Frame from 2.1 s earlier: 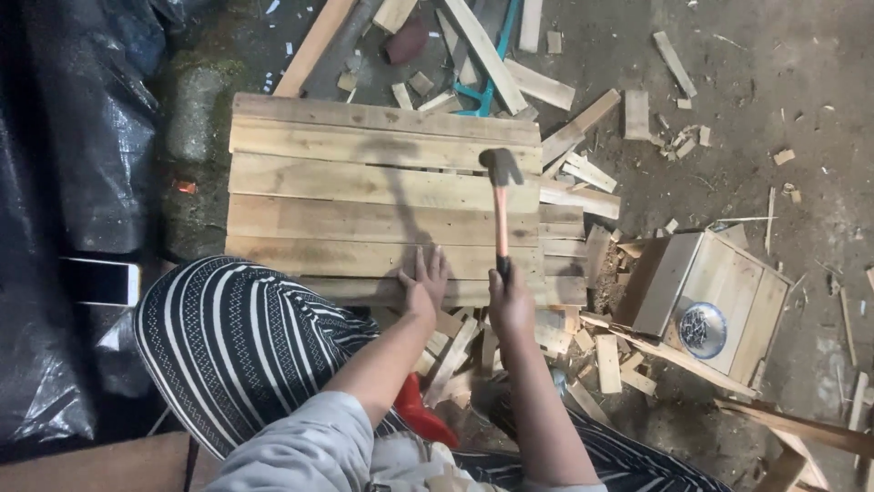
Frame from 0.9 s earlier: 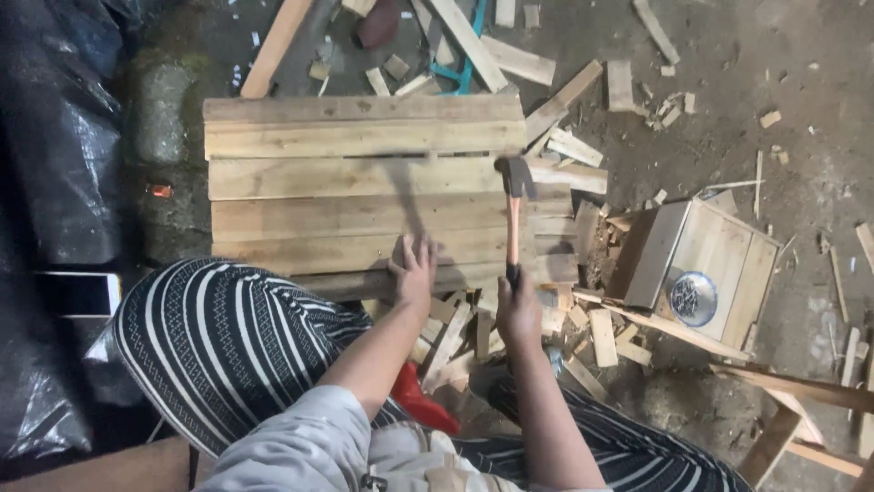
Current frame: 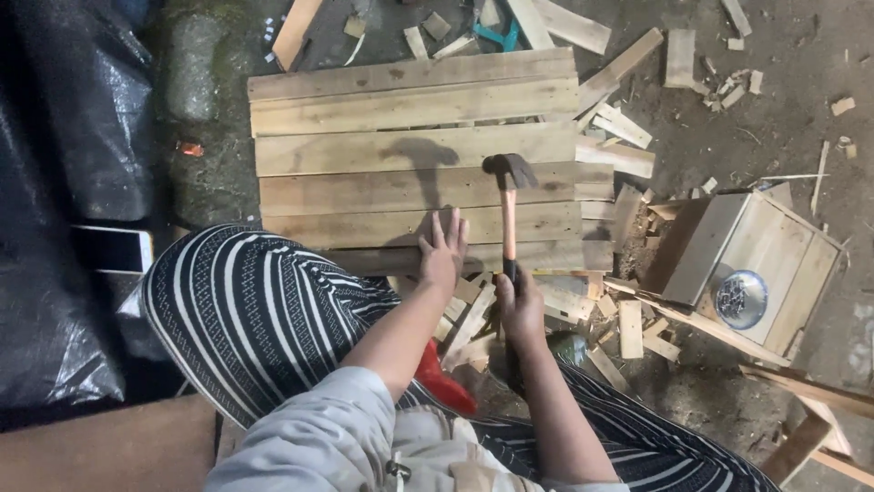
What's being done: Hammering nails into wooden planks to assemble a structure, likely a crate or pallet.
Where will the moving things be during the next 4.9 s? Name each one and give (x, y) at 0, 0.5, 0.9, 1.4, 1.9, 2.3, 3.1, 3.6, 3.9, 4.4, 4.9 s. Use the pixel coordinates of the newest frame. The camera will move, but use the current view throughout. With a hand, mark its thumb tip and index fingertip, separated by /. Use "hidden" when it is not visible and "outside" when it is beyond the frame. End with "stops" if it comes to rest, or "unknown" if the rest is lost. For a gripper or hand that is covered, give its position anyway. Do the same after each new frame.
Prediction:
claw hammer: (509, 249) (608, 267) (611, 275) (617, 290) stops
small wooden slat panel: (591, 217) (591, 217) (591, 217) (591, 217) (591, 217) (591, 217) (710, 181) (520, 198) (524, 196) (526, 201) (530, 201)
left hand: (449, 253)/(465, 225) (448, 247)/(462, 223) (531, 330)/(524, 263) (442, 255)/(447, 189) (439, 275)/(457, 210) (441, 278)/(459, 212) (449, 276)/(462, 211) (453, 273)/(461, 214) (447, 272)/(455, 209) (450, 278)/(458, 217) (502, 219)/(488, 185)
right hand: (497, 279)/(502, 268) (584, 282)/(603, 282) (594, 286)/(607, 290) (610, 301)/(600, 304) (607, 306)/(633, 308) (594, 273)/(596, 279) (698, 245)/(708, 244) (556, 242)/(552, 244) (556, 248)/(551, 246) (564, 264)/(567, 266) (562, 252)/(585, 238)

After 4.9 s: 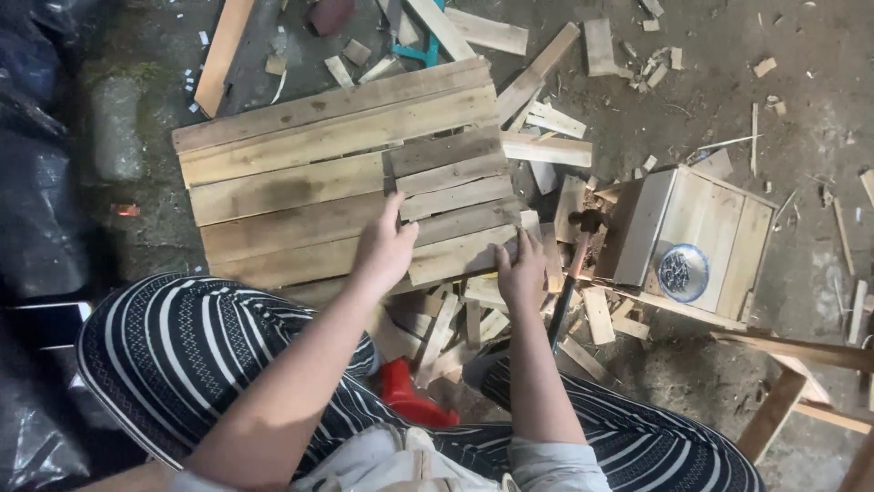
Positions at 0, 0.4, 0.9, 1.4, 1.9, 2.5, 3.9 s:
left hand: (418, 228)/(403, 196) (424, 244)/(407, 231) (430, 261)/(404, 230) (430, 263)/(404, 229) (431, 264)/(406, 229) (449, 257)/(424, 213) (582, 418)/(600, 430)
right hand: (500, 248)/(521, 231) (499, 252)/(519, 234) (497, 256)/(517, 237) (499, 255)/(517, 238) (498, 255)/(516, 237) (559, 208)/(568, 198) (580, 167)/(591, 124)

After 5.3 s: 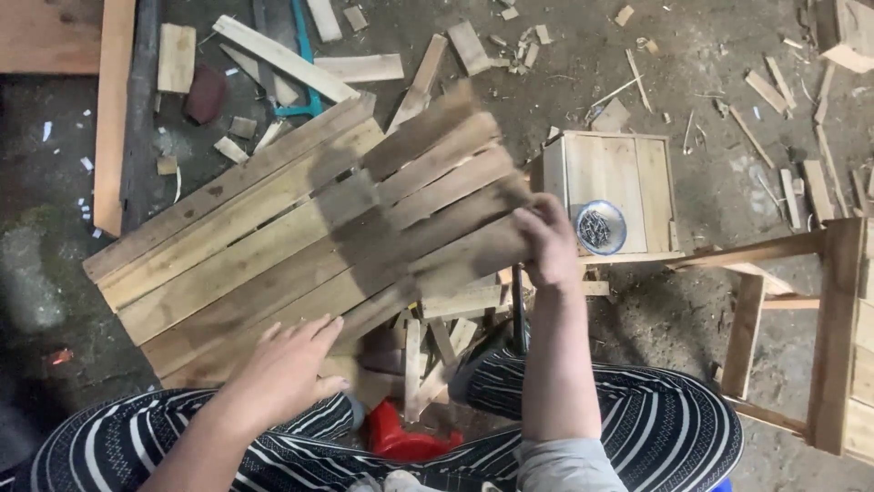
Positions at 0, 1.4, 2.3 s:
large wooden plank panel: (273, 249) (285, 264) (53, 100)
small wooden slat panel: (448, 189) (495, 227) (491, 241)
left hand: (349, 385)/(345, 317) (368, 308)/(366, 283) outside
right hand: (515, 215)/(522, 207) (516, 232)/(533, 223) (510, 239)/(526, 227)

